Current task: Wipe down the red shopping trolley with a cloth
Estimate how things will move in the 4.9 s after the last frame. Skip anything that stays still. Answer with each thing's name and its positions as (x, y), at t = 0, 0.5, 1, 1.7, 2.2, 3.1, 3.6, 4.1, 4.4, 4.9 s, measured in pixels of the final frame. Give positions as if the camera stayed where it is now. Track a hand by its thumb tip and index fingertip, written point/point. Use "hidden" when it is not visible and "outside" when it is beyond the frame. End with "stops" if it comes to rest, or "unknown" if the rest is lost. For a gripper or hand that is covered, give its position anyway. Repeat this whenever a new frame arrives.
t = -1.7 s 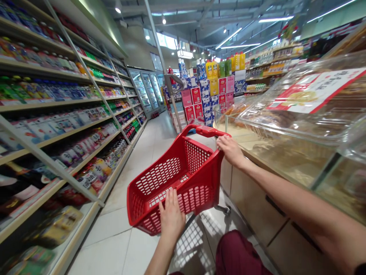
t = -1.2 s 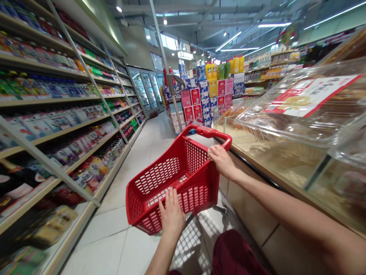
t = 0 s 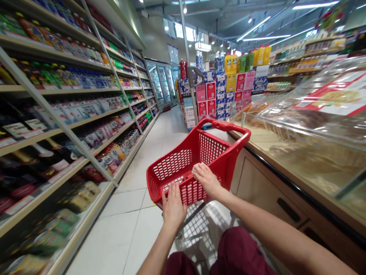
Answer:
red shopping trolley: (194, 168) (196, 168) (191, 175) (192, 169) (196, 167) (194, 169) (199, 171) stops
small cream cloth: (196, 172) (199, 167) (198, 171) (199, 185) (207, 188) (197, 196) (206, 207) (216, 213) (214, 213) (208, 213)
left hand: (179, 204)/(175, 185) (179, 206)/(174, 188) (180, 221)/(175, 200) (184, 218)/(185, 196) (186, 211)/(188, 193) (185, 209)/(192, 191) (192, 212)/(194, 192) (210, 222)/(210, 218) (213, 220)/(213, 215) (220, 221)/(217, 214)
right hand: (202, 173)/(196, 168) (201, 171)/(195, 168) (201, 175)/(194, 172) (199, 189)/(193, 185) (207, 196)/(200, 188) (202, 202)/(194, 195) (222, 217)/(211, 211) (229, 203)/(226, 200) (215, 233)/(206, 223) (219, 228)/(209, 209)

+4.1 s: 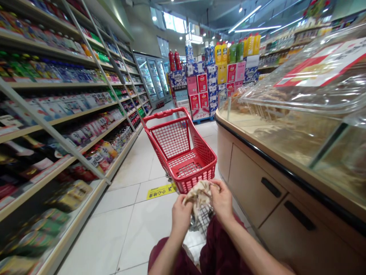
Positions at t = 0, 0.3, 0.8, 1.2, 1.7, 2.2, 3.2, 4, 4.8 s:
red shopping trolley: (184, 157) (184, 157) (184, 157) (184, 157) (184, 157) (184, 157) (183, 155) (178, 158) (177, 161)
small cream cloth: (200, 196) (196, 194) (192, 196) (192, 176) (205, 185) (198, 199) (216, 160) (189, 179) (196, 175)
left hand: (194, 204)/(194, 201) (194, 201)/(195, 197) (202, 202)/(201, 197) (184, 190)/(184, 182) (200, 192)/(195, 181) (199, 198)/(200, 196) (185, 189)/(187, 175) (179, 193)/(183, 177) (175, 196)/(181, 181)
right hand: (212, 185)/(210, 183) (196, 214)/(188, 205) (203, 210)/(193, 193) (196, 190)/(187, 187) (208, 181)/(204, 173) (205, 211)/(196, 194) (221, 177)/(212, 172) (195, 193)/(187, 188) (195, 184)/(190, 183)

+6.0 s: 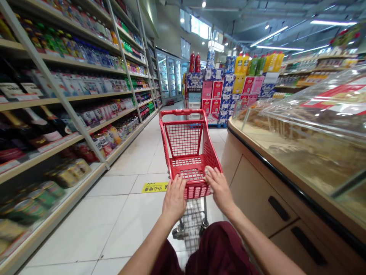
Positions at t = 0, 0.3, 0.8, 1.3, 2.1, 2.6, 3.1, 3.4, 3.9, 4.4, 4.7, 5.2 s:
small cream cloth: (208, 174) (198, 179) (217, 173) (214, 176) (204, 180) (227, 176) (207, 181) (218, 178) (202, 179) (199, 180) (210, 175) (202, 178)
left hand: (181, 197)/(185, 180) (182, 199)/(184, 179) (184, 201)/(186, 180) (187, 199)/(188, 179) (191, 198)/(191, 179) stops
right hand: (212, 182)/(204, 176) (208, 186)/(199, 178) (216, 185)/(207, 174) (213, 185)/(211, 174) (214, 189)/(203, 180) (223, 185)/(216, 171) (217, 189)/(208, 174) (219, 187)/(211, 172) (211, 189)/(202, 178) (210, 189)/(199, 179) (216, 187)/(207, 176) (214, 187)/(204, 178)

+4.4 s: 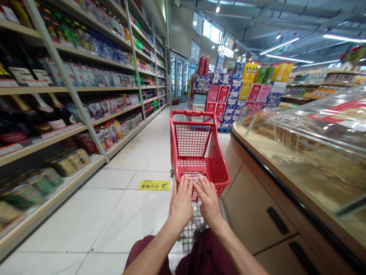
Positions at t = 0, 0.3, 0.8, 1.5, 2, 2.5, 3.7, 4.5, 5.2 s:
red shopping trolley: (196, 160) (196, 159) (195, 160) (195, 160) (197, 157) (193, 157) (194, 156) (184, 157) (170, 161)
small cream cloth: (199, 183) (211, 179) (203, 181) (204, 179) (208, 177) (214, 175) (180, 182) (209, 189) (162, 165)
left hand: (191, 202)/(192, 181) (191, 201)/(192, 180) (189, 201)/(191, 180) (180, 201)/(187, 180) (182, 200)/(190, 180) (176, 201)/(183, 179) (178, 184)/(187, 179) (206, 194)/(212, 187) (161, 170)/(171, 164)
right hand: (210, 193)/(200, 182) (216, 192)/(207, 179) (214, 191)/(205, 181) (211, 189)/(203, 179) (215, 187)/(207, 177) (210, 187)/(203, 175) (213, 191)/(209, 173) (219, 180)/(213, 177) (205, 182)/(203, 179)

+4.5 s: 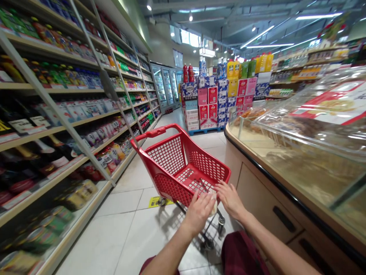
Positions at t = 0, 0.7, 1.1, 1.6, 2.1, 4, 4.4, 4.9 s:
red shopping trolley: (183, 173) (171, 180) (165, 185) (168, 186) (169, 182) (173, 179) (172, 179) (169, 178)
small cream cloth: (212, 202) (163, 188) (139, 188) (139, 190) (187, 188) hidden (162, 185) (199, 186)
left hand: (209, 207)/(214, 199) (163, 193)/(171, 184) (137, 195)/(147, 182) (131, 196)/(141, 182) (181, 191)/(186, 181) unknown
right hand: (220, 189)/(215, 186) (206, 195)/(205, 191) (210, 188)/(208, 186) (212, 189)/(209, 186) (219, 187)/(214, 178) (210, 198)/(206, 189) (210, 196)/(206, 188) (217, 191)/(213, 181)

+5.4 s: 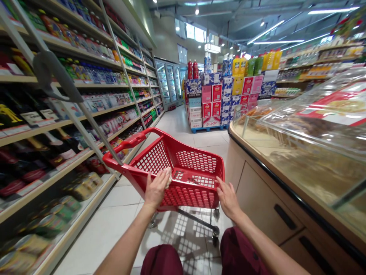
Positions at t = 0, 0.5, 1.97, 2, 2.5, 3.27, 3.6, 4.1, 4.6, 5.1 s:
small cream cloth: (187, 182) (170, 182) (169, 183) (169, 182) (211, 189) (182, 185) (166, 181) (132, 172) (150, 176) (201, 186)
right hand: (218, 188)/(215, 177) (211, 192)/(209, 180) (209, 193)/(206, 187) (210, 193)/(207, 186) (217, 190)/(214, 181) (216, 191)/(214, 182) (208, 193)/(206, 182) (210, 192)/(207, 183) (212, 191)/(209, 182) (219, 189)/(217, 180)

